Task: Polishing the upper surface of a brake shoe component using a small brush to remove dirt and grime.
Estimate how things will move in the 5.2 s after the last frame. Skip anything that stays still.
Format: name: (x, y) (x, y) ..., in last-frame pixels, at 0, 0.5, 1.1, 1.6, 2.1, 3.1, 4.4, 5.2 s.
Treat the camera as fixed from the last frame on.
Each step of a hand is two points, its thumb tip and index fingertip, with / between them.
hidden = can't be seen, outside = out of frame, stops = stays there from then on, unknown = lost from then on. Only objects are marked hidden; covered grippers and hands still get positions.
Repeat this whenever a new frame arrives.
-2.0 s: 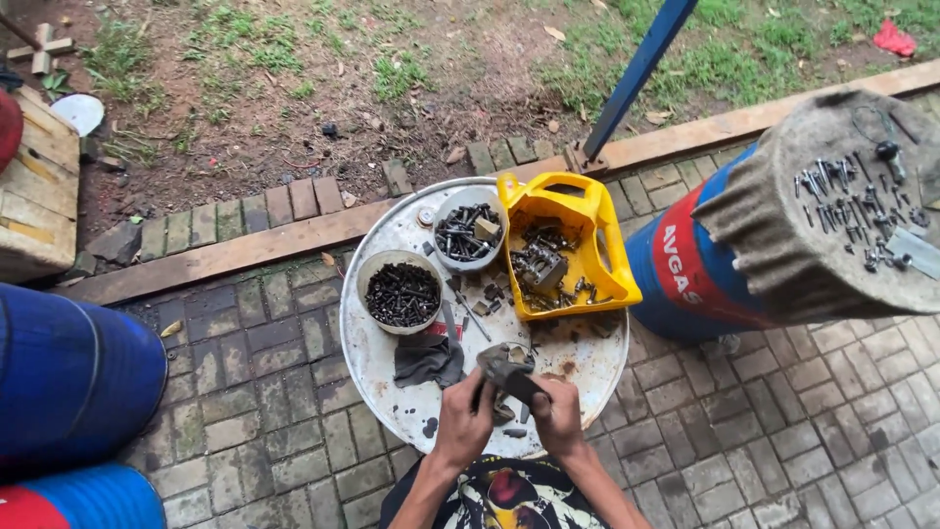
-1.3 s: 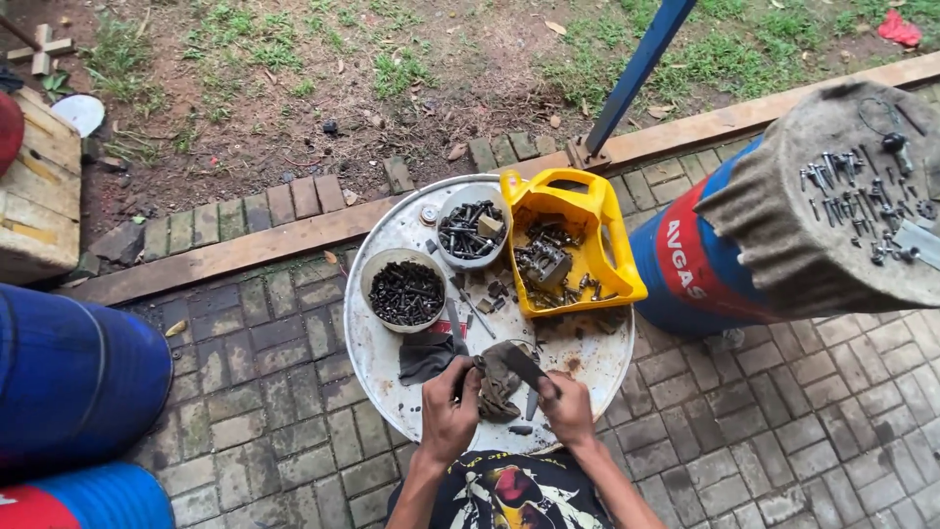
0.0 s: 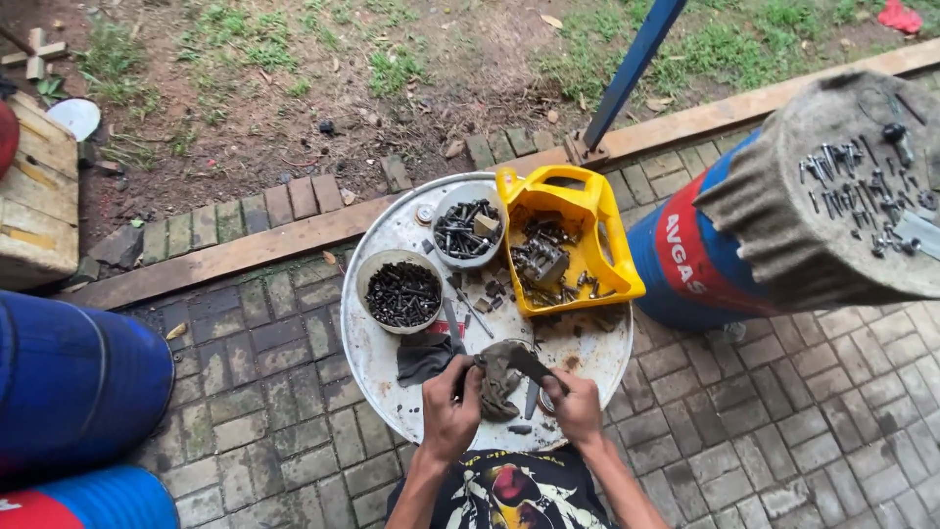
dark flat wire brush: (532, 367) (518, 371) (516, 371) (547, 357) (544, 371) (527, 377) (525, 370) (553, 366)
small dark metal brake part: (461, 382) (480, 381) (481, 381) (484, 373) (474, 383) (474, 395) stops
left hand: (488, 366)/(493, 369) (501, 364)/(505, 368) (505, 365)/(511, 357) (506, 366)/(507, 368) (497, 370)/(502, 368) (495, 390)/(500, 393) (491, 389)/(492, 393) (493, 385)/(496, 386)
right hand: (554, 384)/(547, 397) (538, 382)/(530, 393) (543, 386)/(533, 399) (562, 375)/(543, 399) (559, 387)/(552, 409) (538, 397)/(533, 410) (541, 389)/(538, 400) (567, 391)/(563, 413)

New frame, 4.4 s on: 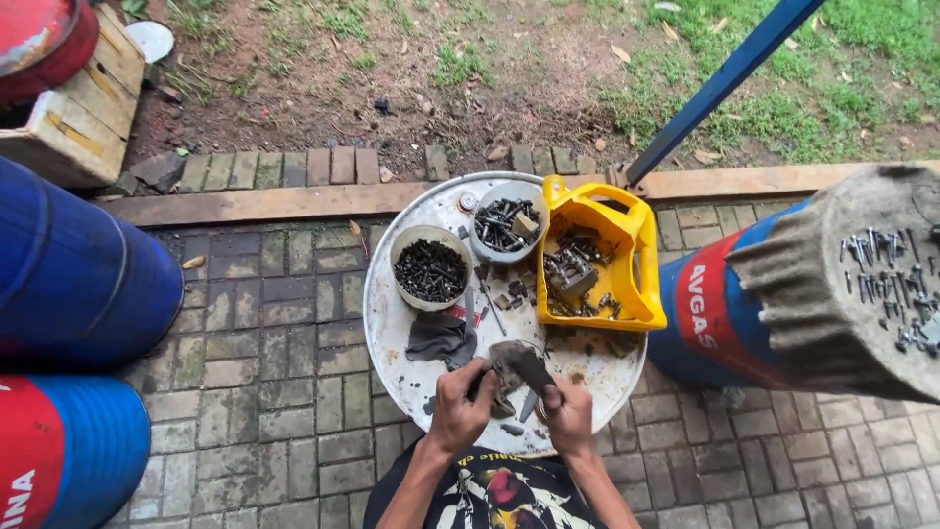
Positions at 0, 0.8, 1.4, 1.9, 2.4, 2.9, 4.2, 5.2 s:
dark flat wire brush: (533, 372) (561, 375) (553, 376) (529, 392) (525, 402) (517, 397) (535, 398) (551, 396)
small dark metal brake part: (477, 382) (481, 381) (478, 383) (478, 395) (483, 398) (482, 404) (482, 397) (511, 417)
left hand: (505, 376)/(504, 381) (508, 373)/(509, 376) (502, 378)/(509, 379) (501, 383)/(503, 385) (505, 389)/(507, 387) (506, 391)/(513, 384) (507, 385)/(516, 392) (516, 435)/(529, 443)
right hand: (548, 392)/(537, 405) (571, 400)/(559, 423) (561, 404)/(546, 413) (545, 417)/(536, 430) (541, 421)/(529, 432) (533, 416)/(519, 424) (545, 418)/(535, 426) (519, 431)/(521, 427)

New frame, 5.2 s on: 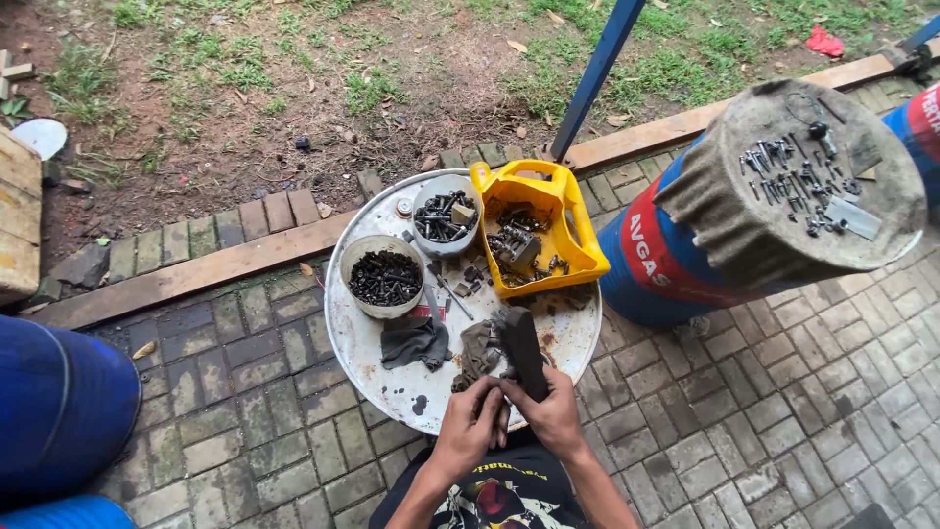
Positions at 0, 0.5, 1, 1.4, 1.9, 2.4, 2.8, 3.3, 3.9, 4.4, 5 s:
dark flat wire brush: (523, 350) (500, 355) (504, 378) (485, 398) (469, 395) (494, 394) (498, 398) (492, 393) (498, 381) (484, 382) (489, 380)
small dark metal brake part: (492, 379) (461, 417) (442, 417) (443, 416) (450, 420) (444, 416) (453, 420) (433, 407) (438, 399) (447, 396) (454, 397)
left hand: (500, 394)/(514, 398) (480, 407)/(488, 414) (462, 401)/(467, 416) (458, 400)/(466, 410) (465, 401)/(470, 409) (463, 402)/(468, 411) (468, 411)/(473, 423) (449, 395)/(458, 409) (458, 387)/(466, 400) (466, 383)/(478, 388) (470, 384)/(480, 396)
right hand: (502, 389)/(505, 387) (499, 388)/(507, 394) (527, 386)/(530, 414) (501, 407)/(506, 416) (498, 405)/(496, 419) (511, 403)/(509, 419) (517, 403)/(520, 418) (507, 398)/(512, 414) (509, 384)/(512, 399) (505, 384)/(501, 396) (512, 393)/(498, 405)

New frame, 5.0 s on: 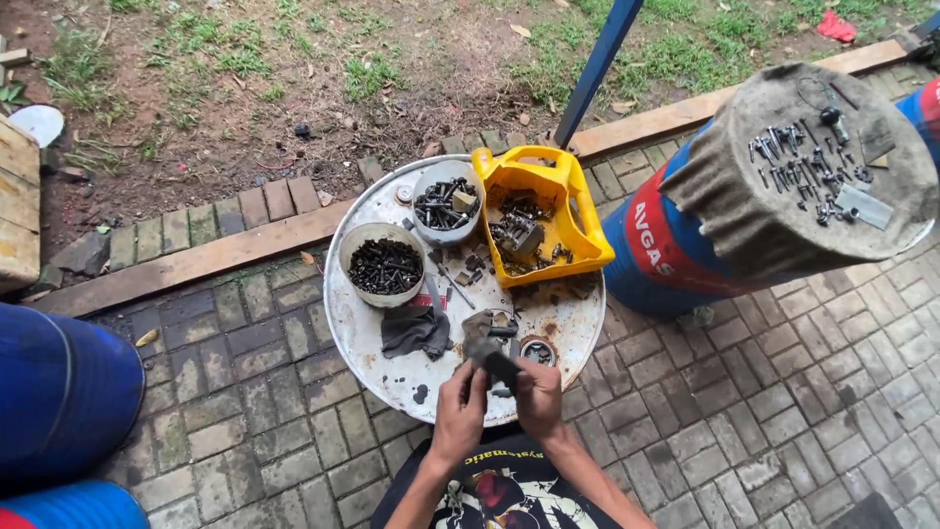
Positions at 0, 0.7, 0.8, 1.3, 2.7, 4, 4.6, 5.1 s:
dark flat wire brush: (502, 367) (514, 369) (523, 367) (503, 350) (516, 339) (518, 325) (501, 327) (489, 326)
small dark metal brake part: (467, 384) (473, 388) (463, 392) (477, 372) (462, 357) (463, 346) (454, 347) (455, 347)
left hand: (484, 371)/(493, 383) (486, 383)/(494, 393) (477, 379)/(484, 394) (494, 354)/(504, 356) (472, 335)/(483, 347) (475, 330)/(482, 345) (465, 331)/(475, 340) (467, 330)/(478, 334)
right hand: (526, 379)/(511, 392) (529, 380)/(529, 392) (546, 376)/(543, 389) (537, 351)/(519, 360) (537, 332)/(541, 355) (537, 331)/(538, 358) (527, 329)/(529, 357) (511, 327)/(506, 354)

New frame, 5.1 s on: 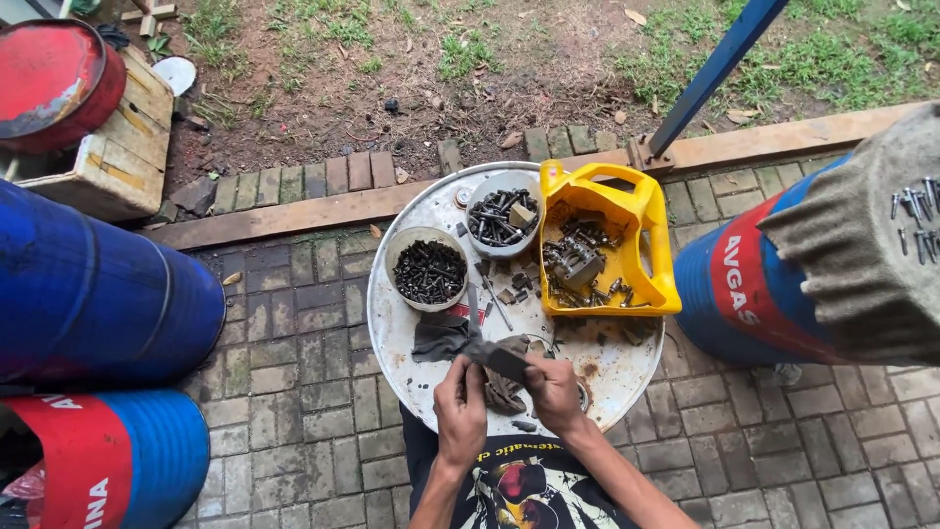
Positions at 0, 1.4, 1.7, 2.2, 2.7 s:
dark flat wire brush: (507, 363) (530, 365) (512, 366) (521, 344) (530, 355)
right hand: (527, 373)/(521, 394) (547, 378)/(547, 403) (531, 377)/(520, 390) (546, 358)/(540, 387) (554, 368)/(550, 391)

